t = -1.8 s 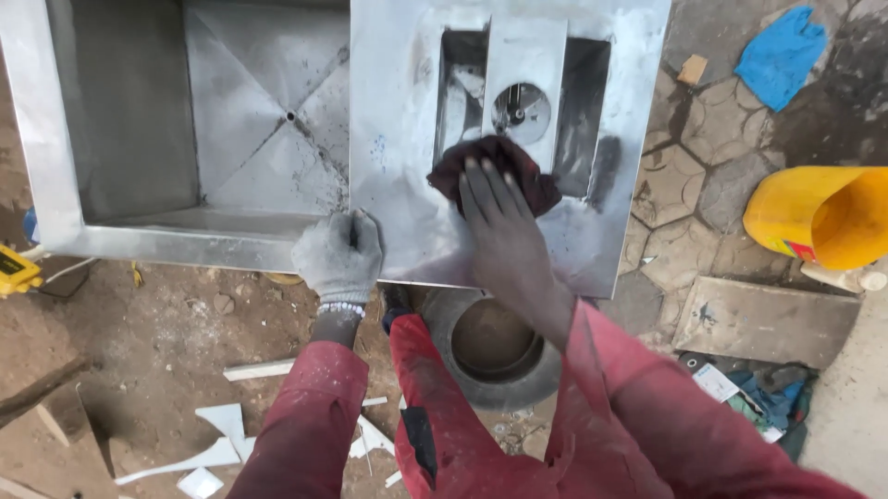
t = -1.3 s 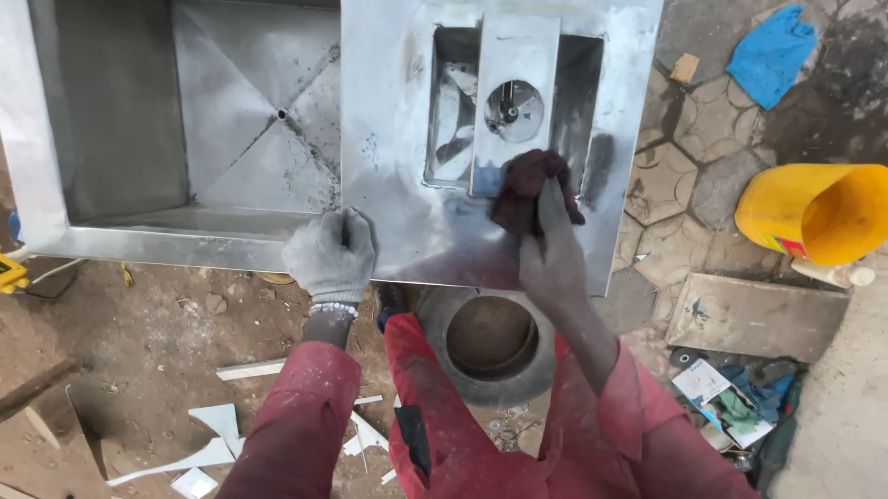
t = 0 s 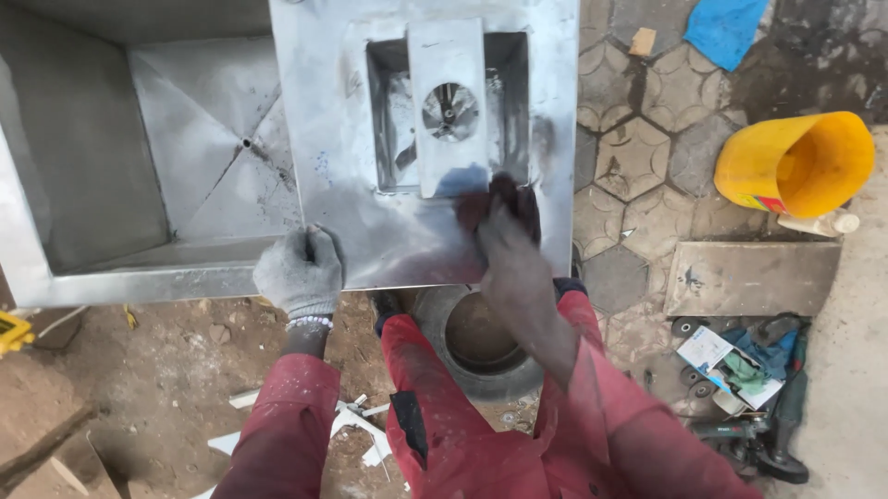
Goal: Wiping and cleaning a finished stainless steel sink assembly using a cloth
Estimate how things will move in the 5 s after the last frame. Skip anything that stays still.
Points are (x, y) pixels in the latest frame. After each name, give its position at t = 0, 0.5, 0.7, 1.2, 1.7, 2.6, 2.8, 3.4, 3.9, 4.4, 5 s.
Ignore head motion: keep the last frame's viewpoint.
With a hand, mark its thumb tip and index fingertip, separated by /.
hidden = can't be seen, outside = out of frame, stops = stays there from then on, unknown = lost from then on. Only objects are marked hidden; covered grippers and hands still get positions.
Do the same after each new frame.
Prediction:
dark maroon cloth: (497, 205) (568, 284) (609, 360) (719, 391) (790, 391) outside hidden hidden hidden hidden hidden
green cloth: (745, 371) (745, 371) (745, 371) (745, 371) (745, 371) (766, 372) (764, 375) (591, 160) (540, 111) (602, 177) (507, 207)
left hand: (314, 229)/(313, 253) (305, 217)/(300, 238) (307, 230)/(297, 238) (567, 388)/(584, 377) (739, 442)/(728, 436) (728, 439)/(706, 435) (717, 443)/(689, 445) (430, 225)/(427, 250) (404, 234)/(406, 254) (404, 229)/(410, 250) (404, 228)/(404, 245)
right hand: (497, 253)/(476, 218) (580, 294)/(584, 279) (593, 336)/(596, 317) (688, 392)/(693, 379) (814, 459)/(821, 468) (785, 382)/(788, 371) (788, 391)/(793, 382) (549, 216)/(571, 172) (492, 199)/(478, 159) (575, 239)/(584, 200) (464, 264)/(475, 210)

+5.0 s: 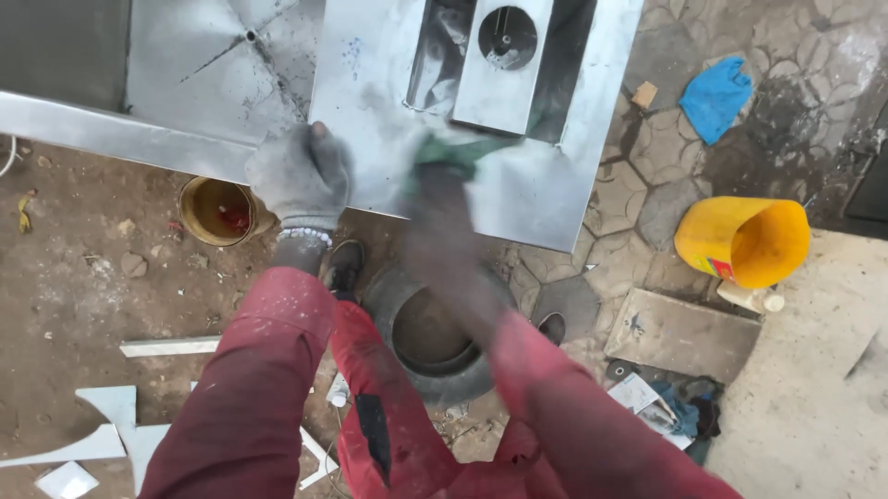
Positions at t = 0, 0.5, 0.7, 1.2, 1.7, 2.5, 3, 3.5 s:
green cloth: (447, 155) (674, 221) (615, 181) (557, 105) (530, 20) outside outside outside
left hand: (322, 123)/(321, 155) (327, 130)/(321, 161) (330, 130)/(321, 164) (332, 132)/(324, 169) (333, 131)/(327, 173) (335, 132)/(327, 184) (342, 131)/(330, 177) (344, 135)/(333, 178)
right hand: (382, 189)/(408, 131) (689, 232)/(699, 225) (590, 222)/(617, 200) (541, 128)/(558, 99) (558, 25)/(549, 5) outside outside outside

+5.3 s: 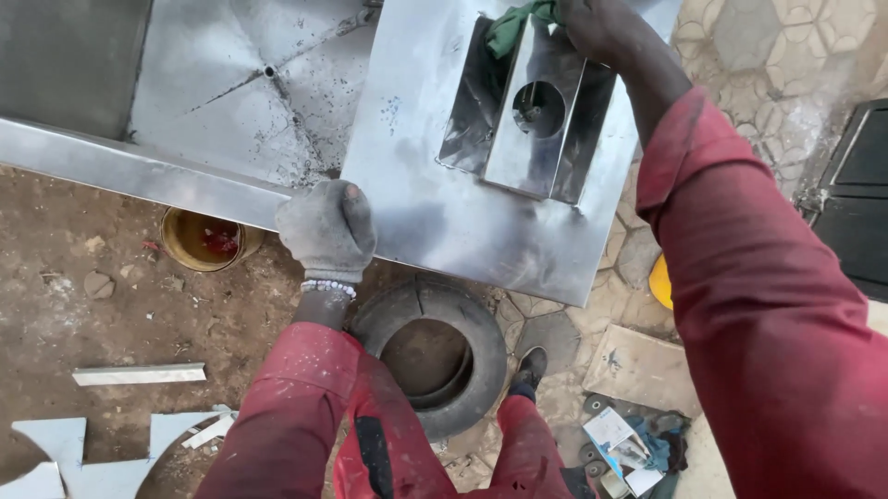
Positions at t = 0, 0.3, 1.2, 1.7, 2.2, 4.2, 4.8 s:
green cloth: hidden (503, 39) (495, 70) (562, 50) (499, 38) (480, 69) hidden
left hand: (354, 188)/(351, 214) (353, 189)/(350, 216) (364, 177)/(354, 207) (360, 180)/(359, 209) (361, 182)/(352, 220) (368, 177)/(348, 208) (388, 181)/(367, 205)

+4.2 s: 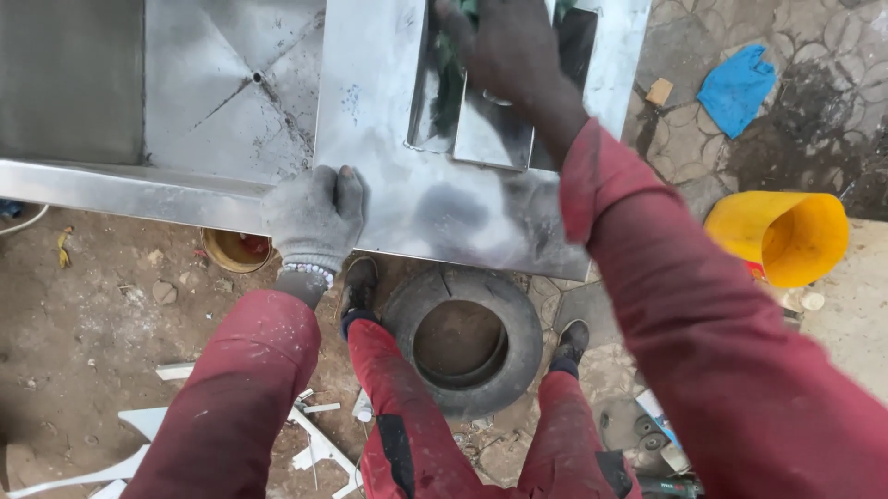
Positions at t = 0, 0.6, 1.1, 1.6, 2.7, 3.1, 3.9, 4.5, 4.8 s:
green cloth: (458, 35) hidden hidden hidden (604, 106) (480, 179) (467, 145) (483, 146) (534, 113)
left hand: (349, 167)/(337, 199) (369, 168)/(353, 194) (358, 172)/(339, 193) (351, 177)/(336, 209) (349, 181)/(331, 205) (338, 174)/(324, 196) (344, 170)/(331, 203) stops

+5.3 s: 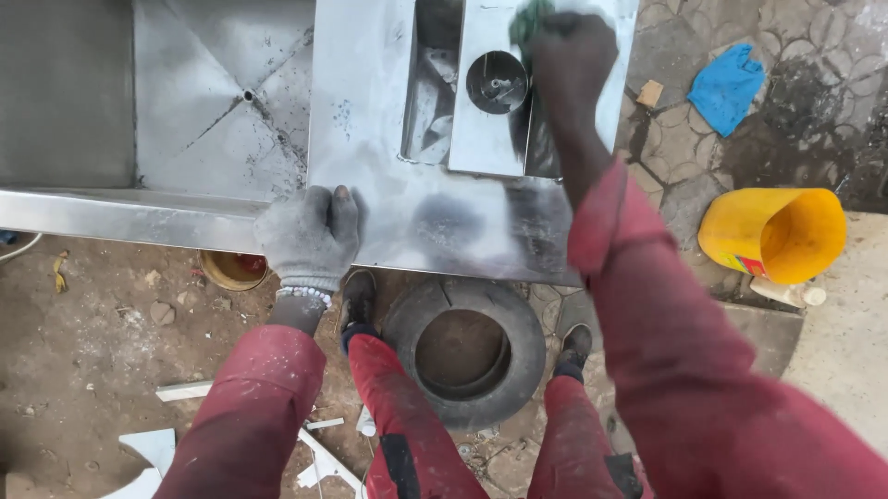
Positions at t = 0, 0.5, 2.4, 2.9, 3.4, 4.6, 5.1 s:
green cloth: (529, 25) (528, 85) (487, 0) hidden hidden (490, 43) (523, 42)
left hand: (343, 186)/(333, 222) (348, 190)/(330, 219) (353, 194)/(336, 228) (362, 188)/(343, 218) (356, 192)/(337, 223) stops
right hand: (541, 35)/(549, 49) (539, 99)/(540, 98) outside/(546, 1) unknown

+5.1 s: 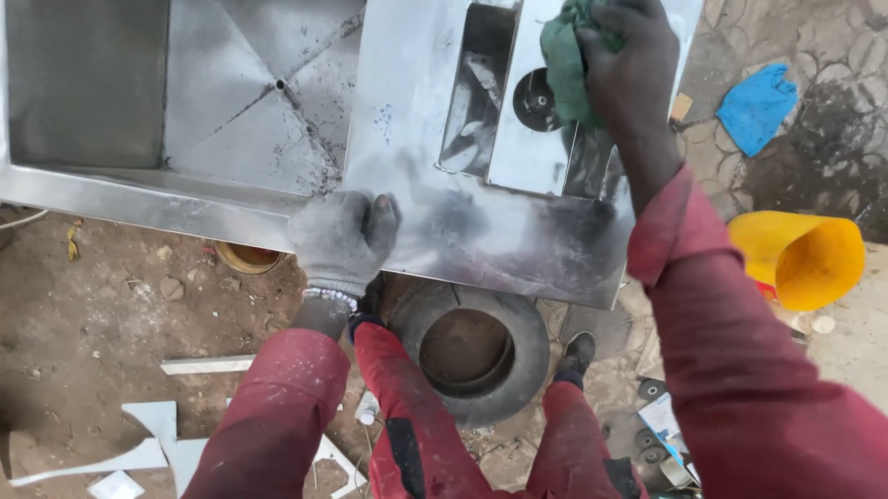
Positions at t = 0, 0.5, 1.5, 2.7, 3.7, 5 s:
green cloth: (569, 58) (506, 177) (510, 142) (577, 121) (535, 59) hidden
right hand: (586, 42)/(592, 29) (500, 184)/(498, 180) (525, 125)/(515, 135) (580, 132)/(583, 118) (531, 32)/(527, 39) unknown

